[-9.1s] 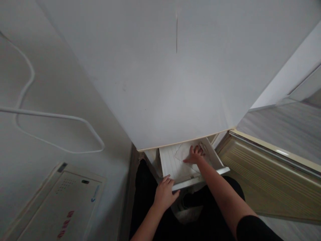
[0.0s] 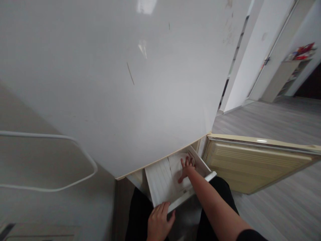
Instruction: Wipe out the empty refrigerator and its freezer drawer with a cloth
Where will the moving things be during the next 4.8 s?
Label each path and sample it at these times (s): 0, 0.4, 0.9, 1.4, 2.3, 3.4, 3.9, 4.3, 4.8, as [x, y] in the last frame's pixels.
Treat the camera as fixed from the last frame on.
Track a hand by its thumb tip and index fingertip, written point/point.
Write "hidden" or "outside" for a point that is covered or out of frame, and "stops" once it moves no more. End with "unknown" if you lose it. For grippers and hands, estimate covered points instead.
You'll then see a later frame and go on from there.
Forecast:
white cleaning cloth: [182, 167] [184, 172] [185, 170] [185, 171] [178, 171] [165, 174] [175, 164] [183, 168] [184, 170]
right hand: [179, 185]/[182, 159] [180, 193]/[179, 171] [179, 193]/[179, 170] [181, 194]/[182, 164] [172, 191]/[176, 163] [160, 184]/[156, 170] [170, 173]/[172, 156] [176, 181]/[180, 157] [177, 190]/[181, 161]

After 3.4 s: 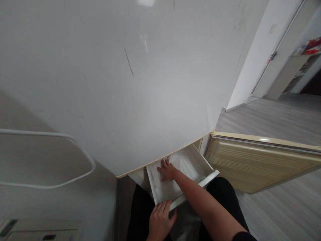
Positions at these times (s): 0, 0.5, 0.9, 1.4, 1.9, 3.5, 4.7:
white cleaning cloth: [166, 171] [176, 162] [185, 166] [185, 167] [185, 168] [177, 162] [184, 164]
left hand: [172, 208]/[172, 203] [173, 208]/[172, 203] [173, 207]/[172, 203] [172, 207]/[171, 202] [173, 206]/[171, 201] [171, 206]/[171, 202] [178, 203]/[172, 205]
right hand: [162, 181]/[158, 167] [171, 171]/[174, 153] [178, 179]/[182, 155] [178, 187]/[183, 159] [179, 186]/[183, 159] [177, 176]/[176, 153] [183, 182]/[184, 156]

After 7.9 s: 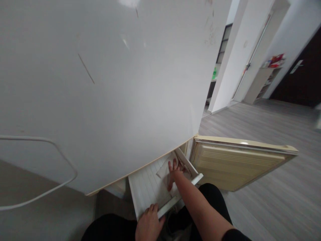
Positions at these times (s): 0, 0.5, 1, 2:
white cleaning cloth: [170, 173] [170, 173] [166, 174] [158, 177]

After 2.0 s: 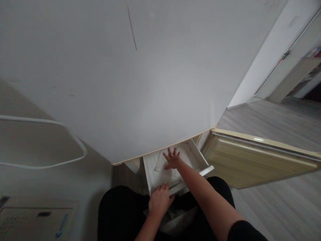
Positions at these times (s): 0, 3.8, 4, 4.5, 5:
white cleaning cloth: [168, 162] [195, 179] [210, 166] [209, 168] [208, 170]
left hand: [170, 195]/[168, 189] [164, 206]/[163, 196] [166, 200]/[163, 192] stops
right hand: [163, 172]/[164, 154] [189, 193]/[188, 187] [199, 171]/[200, 168] unknown

